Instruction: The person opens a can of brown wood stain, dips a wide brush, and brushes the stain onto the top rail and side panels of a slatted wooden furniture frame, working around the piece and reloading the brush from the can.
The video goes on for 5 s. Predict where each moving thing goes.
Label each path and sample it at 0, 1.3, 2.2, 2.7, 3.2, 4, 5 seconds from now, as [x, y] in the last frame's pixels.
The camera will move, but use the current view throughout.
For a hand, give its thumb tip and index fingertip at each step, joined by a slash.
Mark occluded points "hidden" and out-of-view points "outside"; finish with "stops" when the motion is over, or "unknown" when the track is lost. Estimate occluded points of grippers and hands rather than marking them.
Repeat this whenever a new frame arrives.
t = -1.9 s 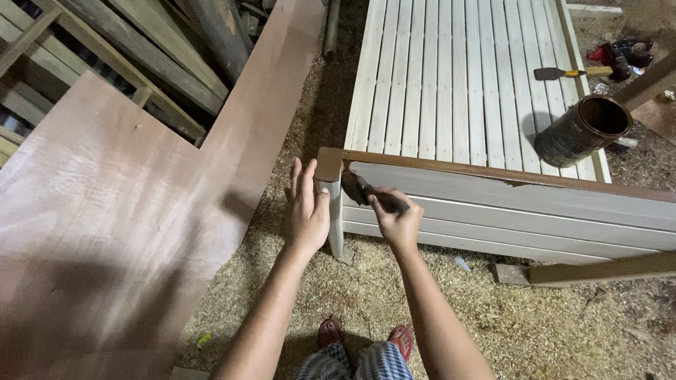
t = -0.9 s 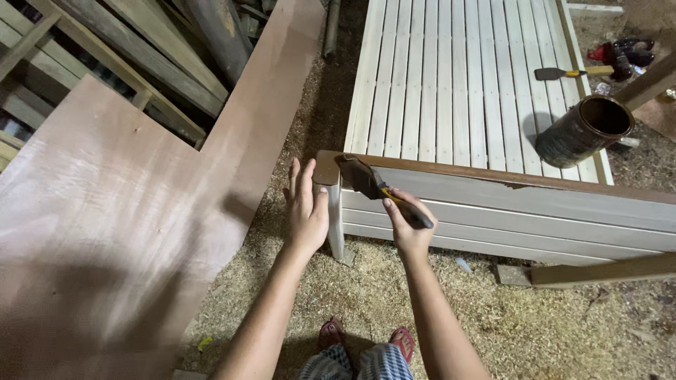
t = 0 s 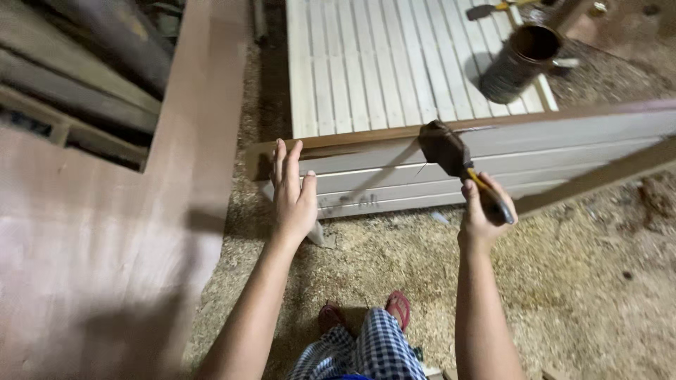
wide stain-covered paintbrush with yellow and black handle: [467, 171] [652, 158] [464, 162] [325, 174] [304, 176] [313, 178] [353, 182]
left hand: [310, 171]/[298, 141] [474, 140]/[469, 107] [372, 134]/[377, 100] [272, 124]/[281, 96] [259, 116]/[267, 91] [241, 125]/[249, 99] [262, 163]/[255, 116]
right hand: [471, 183]/[482, 177] [650, 182]/[657, 176] [450, 184]/[467, 177] [312, 201]/[330, 188] [311, 201]/[325, 186] [321, 190]/[334, 188] [342, 202]/[345, 203]

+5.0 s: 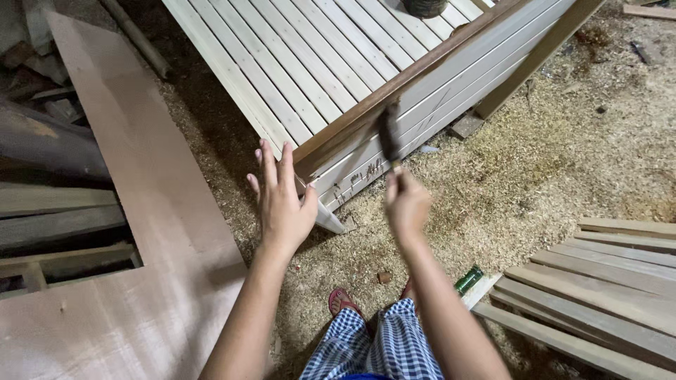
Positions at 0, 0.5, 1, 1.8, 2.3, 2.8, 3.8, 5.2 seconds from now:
wide stain-covered paintbrush with yellow and black handle: [393, 154] [358, 185] [400, 148] [412, 147] [363, 182] [347, 210] [396, 131] [528, 30]
left hand: [314, 183]/[283, 141] [303, 179]/[273, 135] [300, 179]/[273, 140] [300, 177]/[277, 141] [302, 183]/[279, 147] [310, 169]/[287, 132] [354, 148]/[324, 125] [412, 106]/[389, 81]
right hand: [394, 178]/[395, 177] [379, 194]/[383, 199] [406, 170]/[403, 171] [428, 159]/[425, 153] [363, 203]/[362, 197] [369, 222]/[366, 222] [417, 138]/[411, 132] [549, 35]/[550, 24]

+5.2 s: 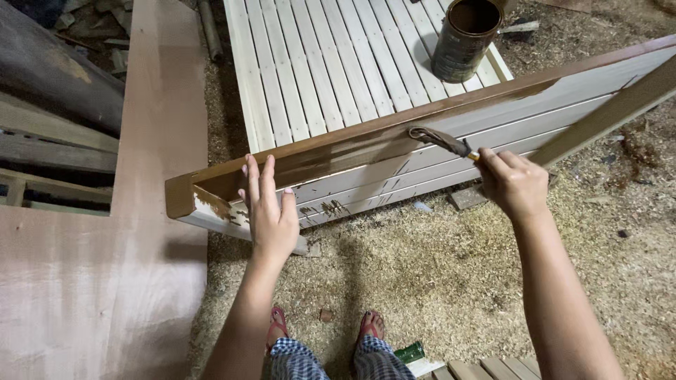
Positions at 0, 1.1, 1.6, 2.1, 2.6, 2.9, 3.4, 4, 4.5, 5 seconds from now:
wide stain-covered paintbrush with yellow and black handle: [461, 149] [455, 155] [269, 187] [369, 155] [511, 124] [582, 111] [587, 107] [467, 113] [636, 75] outside
left hand: [287, 189]/[268, 157] [233, 189]/[210, 157] [201, 193]/[177, 163] [269, 191]/[240, 164] [402, 166]/[378, 139] [441, 155]/[417, 129] [418, 157]/[394, 129] [397, 150]/[370, 123] [510, 133]/[487, 105] [593, 123]/[570, 96]
right hand: [481, 162]/[484, 151] [466, 169]/[473, 158] [283, 195]/[291, 187] [387, 164]/[391, 156] [529, 135]/[533, 127] [603, 128]/[609, 119] [620, 121]/[620, 105] [508, 116]/[482, 112] outside/[652, 74] outside

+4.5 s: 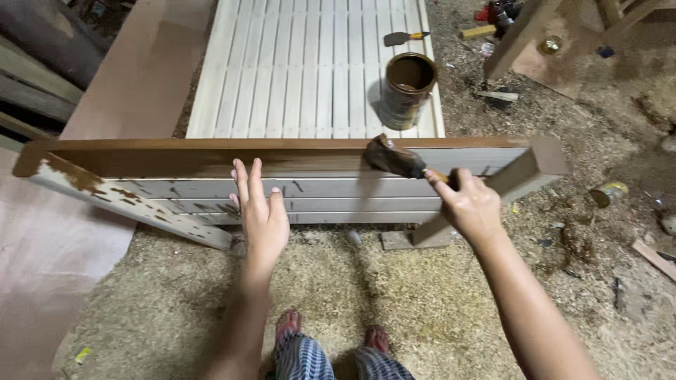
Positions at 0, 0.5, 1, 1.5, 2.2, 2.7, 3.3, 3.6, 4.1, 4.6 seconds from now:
wide stain-covered paintbrush with yellow and black handle: [418, 170] [515, 188] [477, 199] [459, 197] [486, 187] [464, 184] [448, 193] [473, 209] [469, 208] [477, 205]
left hand: [274, 191]/[258, 160] [358, 203]/[342, 172] [355, 195]/[350, 160] [348, 190]/[352, 154] [362, 187]/[369, 153] [372, 188]/[379, 154] [385, 195]/[390, 161] [389, 196]/[396, 162] [375, 193]/[380, 160] [379, 192]/[385, 161]
right hand: [452, 189]/[428, 174] [535, 210]/[533, 201] [461, 218]/[473, 214] [446, 218]/[449, 212] [471, 204]/[478, 199] [448, 195]/[450, 192] [435, 206]/[435, 205] [460, 226]/[463, 222] [458, 219]/[461, 215] [463, 220]/[465, 215]

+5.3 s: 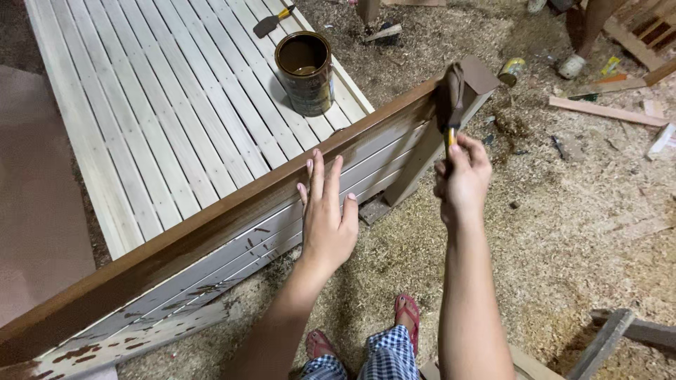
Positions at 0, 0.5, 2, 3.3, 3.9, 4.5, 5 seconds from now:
wide stain-covered paintbrush with yellow and black handle: [452, 122] [389, 158] [424, 151] [403, 161] [307, 221] [421, 153] [316, 199]
left hand: [349, 194]/[336, 158] [332, 195]/[318, 156] [331, 203]/[317, 165] [304, 216]/[290, 180] [277, 220]/[261, 185] [267, 224]/[248, 188] [228, 236]/[203, 201]
right hand: [456, 147]/[451, 140] [385, 181]/[387, 169] [422, 168]/[427, 154] [403, 178]/[401, 172] [308, 246]/[307, 235] [418, 166]/[416, 160] [313, 226]/[313, 216]

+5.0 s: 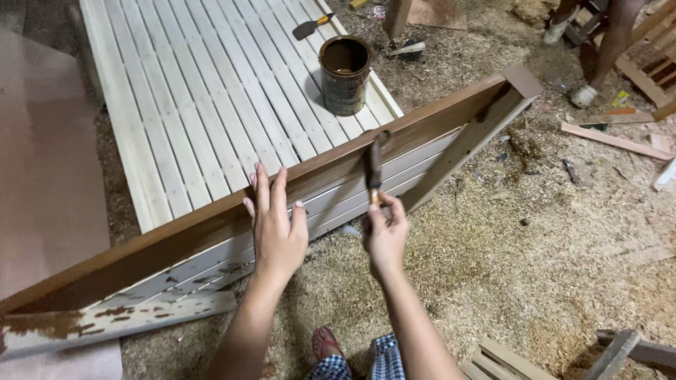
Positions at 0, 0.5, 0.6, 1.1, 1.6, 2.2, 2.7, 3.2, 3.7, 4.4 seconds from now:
wide stain-covered paintbrush with yellow and black handle: [374, 182] [295, 247] [298, 239] [384, 164] [486, 123] [498, 134] [387, 174] [351, 202] [440, 121] [369, 157]
left hand: [299, 203]/[281, 169] [261, 206]/[236, 173] [261, 204]/[236, 172] [328, 200]/[301, 174] [392, 182]/[369, 155] [420, 178]/[397, 153] [340, 219]/[310, 198] [321, 232]/[286, 216] [355, 232]/[323, 215] [372, 235]/[335, 220]
right hand: [369, 205]/[369, 196] [310, 271]/[308, 256] [305, 263]/[308, 239] [401, 169]/[413, 169] [504, 130]/[514, 136] [495, 159]/[492, 146] [392, 204]/[394, 184] [370, 227]/[364, 210] [468, 130]/[475, 119] [399, 147]/[399, 146]

